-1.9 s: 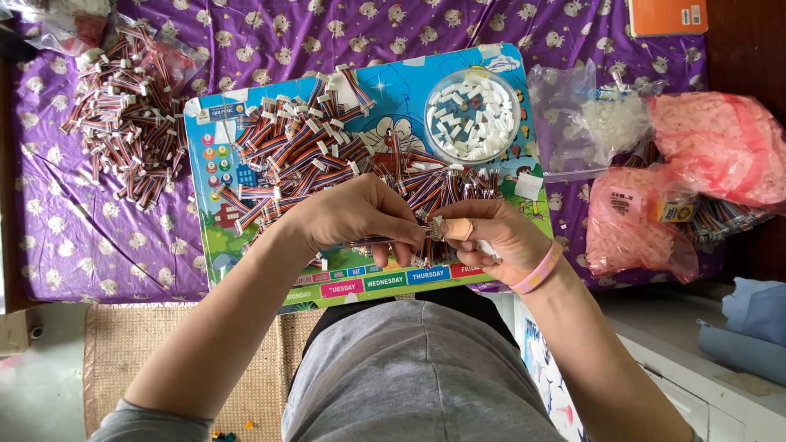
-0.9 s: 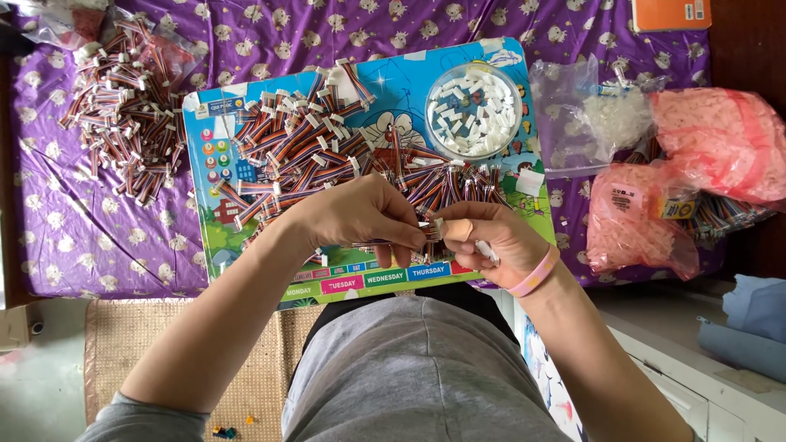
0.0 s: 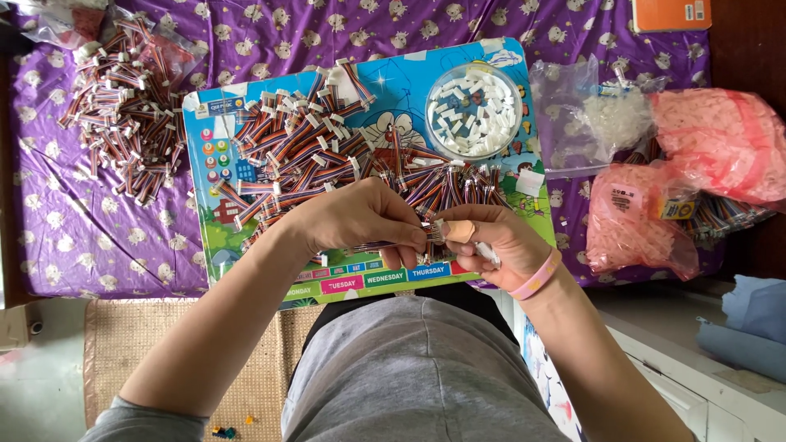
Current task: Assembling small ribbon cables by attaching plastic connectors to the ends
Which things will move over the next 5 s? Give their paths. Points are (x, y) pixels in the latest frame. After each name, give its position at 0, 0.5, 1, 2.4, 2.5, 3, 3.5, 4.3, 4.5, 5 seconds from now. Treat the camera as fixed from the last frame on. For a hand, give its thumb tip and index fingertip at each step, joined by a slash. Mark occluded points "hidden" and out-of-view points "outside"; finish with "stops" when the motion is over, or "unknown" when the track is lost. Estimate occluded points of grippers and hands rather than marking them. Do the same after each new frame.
striped ribbon cable: (388, 244) (395, 247) (417, 238) (421, 228) (421, 228) (415, 230) hidden hidden hidden hidden
striped ribbon cable: hidden hidden hidden hidden hidden hidden hidden hidden (424, 197) (415, 212)
handful of white connectors: (486, 253) (481, 249) (468, 235) (473, 226) (470, 227) (460, 229) (477, 224) (445, 235) hidden hidden
left hand: (424, 243)/(428, 249) (424, 244)/(423, 251) (424, 240)/(422, 248) (424, 223)/(424, 240) (423, 221)/(424, 234) (416, 226)/(417, 243) (369, 193)/(362, 194) (420, 208)/(417, 213) (429, 216)/(426, 232) (415, 185)/(427, 189)
right hand: (451, 234)/(437, 222) (437, 238)/(433, 226) (429, 237)/(430, 226) (443, 232)/(433, 220) (432, 228)/(430, 217) (422, 229)/(422, 222) (459, 183)/(447, 189) (422, 210)/(413, 214) (422, 220)/(416, 224) (414, 243)/(420, 247)

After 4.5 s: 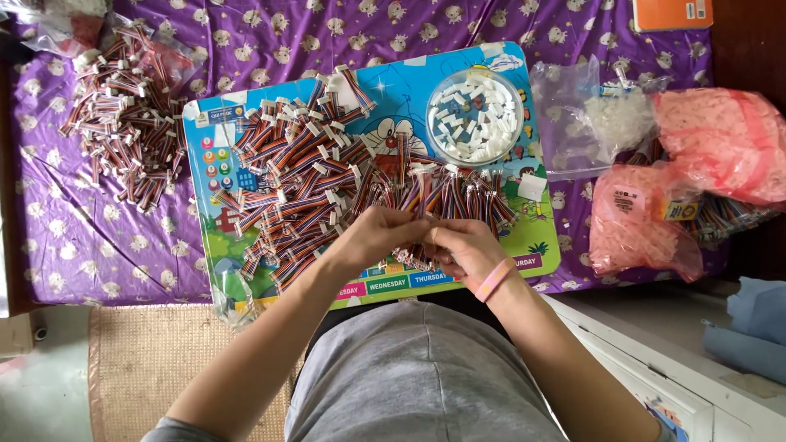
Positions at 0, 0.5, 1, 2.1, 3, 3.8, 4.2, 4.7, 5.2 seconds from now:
striped ribbon cable: (424, 206) (415, 222) (416, 269) (399, 257) (375, 259) (379, 262) (379, 262) (382, 263) (397, 258)
white plastic connector: hidden hidden hidden (434, 234) (432, 242) (431, 246) (430, 249) (431, 254) (429, 240)
handful of white connectors: hidden hidden hidden (464, 231) (483, 260) (479, 260) (473, 246) (469, 243) (464, 240)
left hand: (429, 226)/(426, 242) (415, 195)/(427, 199) (446, 248)/(447, 264) (426, 247)/(434, 256) (417, 254)/(419, 260) (420, 257)/(420, 262) (418, 257)/(418, 262) (420, 255)/(419, 266) (427, 243)/(429, 254)
right hand: (422, 230)/(417, 232) (415, 254)/(421, 258) (427, 219)/(424, 222) (437, 234)/(425, 221) (445, 248)/(430, 232) (437, 247)/(431, 234) (432, 251)/(429, 239) (432, 258)/(433, 246) (429, 242)/(427, 230)

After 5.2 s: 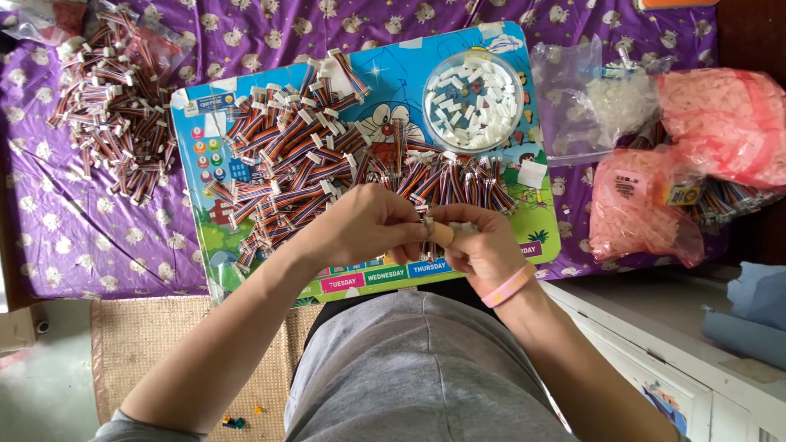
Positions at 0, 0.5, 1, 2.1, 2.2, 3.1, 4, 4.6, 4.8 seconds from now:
striped ribbon cable: (395, 248) (384, 249) (406, 244) (417, 217) (418, 217) hidden hidden hidden hidden
striped ribbon cable: hidden hidden hidden hidden hidden hidden (409, 199) (402, 218) (411, 247)
left hand: (426, 232)/(428, 243) (412, 234)/(426, 256) (409, 235)/(418, 237) (411, 230)/(404, 230) (406, 226)/(408, 229) (390, 207)/(376, 211) (425, 214)/(432, 223) (413, 188)/(425, 198) (436, 221)/(432, 248)
right hand: (429, 231)/(426, 218) (425, 236)/(424, 224) (422, 238)/(422, 228) (424, 225)/(422, 219) (425, 223)/(423, 217) (451, 204)/(440, 211) (414, 241)/(419, 251) (421, 258)/(407, 248) (423, 213)/(415, 203)

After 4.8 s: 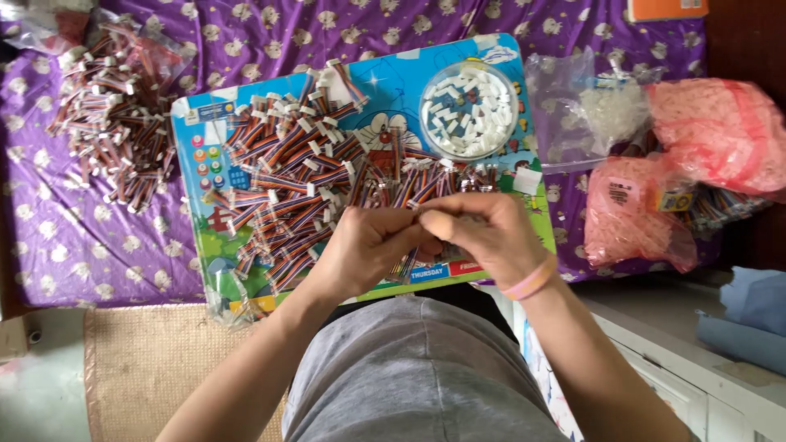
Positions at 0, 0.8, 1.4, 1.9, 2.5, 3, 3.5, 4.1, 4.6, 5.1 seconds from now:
striped ribbon cable: (409, 252) (406, 260) (418, 232) (416, 249) (410, 247) (392, 254) (392, 256) (373, 257) stops
white plastic connector: hidden hidden hidden hidden (432, 228) (424, 229) (426, 241) stops
handful of white connectors: hidden (476, 246) (467, 245) (460, 251) (460, 250) (461, 254) (458, 238) (478, 258) (474, 255) (468, 242)
left hand: (433, 226)/(429, 253) (430, 237)/(423, 262) (419, 214)/(429, 224) (434, 248)/(436, 260) (426, 244)/(431, 254) (418, 237)/(424, 248) (424, 252)/(428, 261) (417, 254)/(419, 257) (415, 256)/(418, 259) (417, 254)/(414, 262)
right hand: (420, 219)/(412, 209) (432, 204)/(422, 217) (438, 183)/(426, 205) (434, 212)/(424, 207) (437, 213)/(418, 210) (431, 236)/(418, 221) (429, 243)/(418, 223) (438, 246)/(427, 230) (433, 244)/(425, 232) (429, 245)/(423, 232)

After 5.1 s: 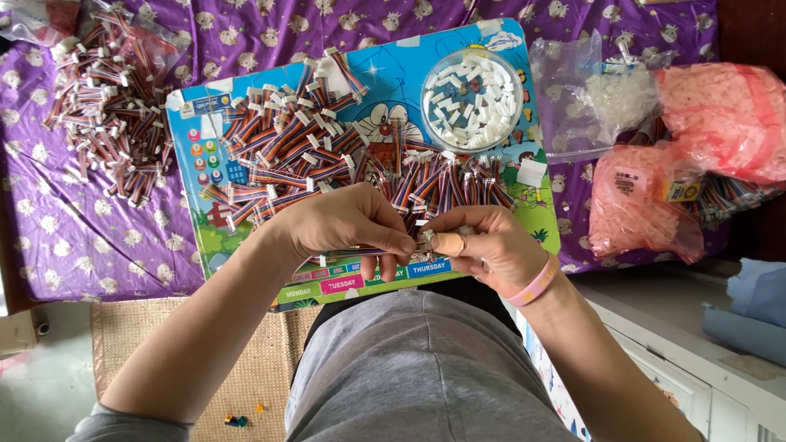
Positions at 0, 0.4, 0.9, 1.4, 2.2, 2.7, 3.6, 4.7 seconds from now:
striped ribbon cable: (368, 253) (371, 254) (371, 257) (380, 252) (385, 257) (390, 259) (391, 254) (374, 273)
white plastic connector: (426, 242) (430, 238) (430, 240) (442, 248) (445, 250) (443, 255) hidden (434, 255)
handful of white connectors: (470, 239) (478, 259) (477, 265) (477, 263) (477, 267) (477, 267) (471, 265) (487, 276)
left hand: (417, 254)/(415, 262) (422, 256)/(417, 264) (420, 258)/(417, 266) (421, 245)/(423, 250) (422, 249)/(427, 254) (421, 256)/(426, 263) (422, 241)/(427, 247) (422, 271)/(426, 276)
right hand: (430, 243)/(424, 229) (440, 243)/(430, 229) (439, 240)/(427, 223) (442, 237)/(431, 236) (442, 237)/(430, 238) (442, 241)/(432, 240) (435, 228)/(428, 233) (443, 258)/(429, 242)

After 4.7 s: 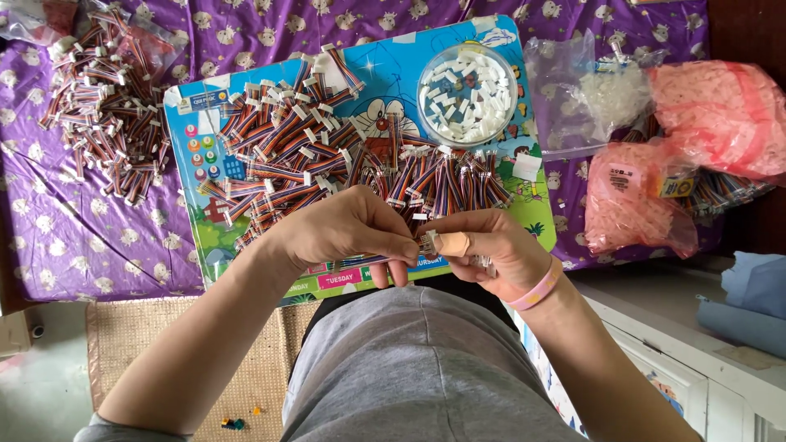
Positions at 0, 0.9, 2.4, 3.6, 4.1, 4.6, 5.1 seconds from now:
striped ribbon cable: (371, 259) (369, 259) (400, 245) (403, 229) hidden hidden hidden
white plastic connector: (430, 242) (426, 247) (418, 237) (412, 226) hidden hidden hidden
handful of white connectors: (483, 262) (475, 262) (455, 237) (449, 230) (490, 231) hidden hidden
left hand: (418, 255)/(422, 261) (417, 256)/(421, 261) (410, 244)/(420, 247) (402, 225)/(398, 237) (423, 200)/(402, 198) (419, 214)/(407, 214) (418, 192)/(427, 207)
right hand: (439, 245)/(425, 230) (432, 251)/(422, 235) (417, 240)/(418, 229) (413, 231)/(410, 221) (467, 196)/(460, 194) (421, 221)/(409, 222) (411, 240)/(410, 240)

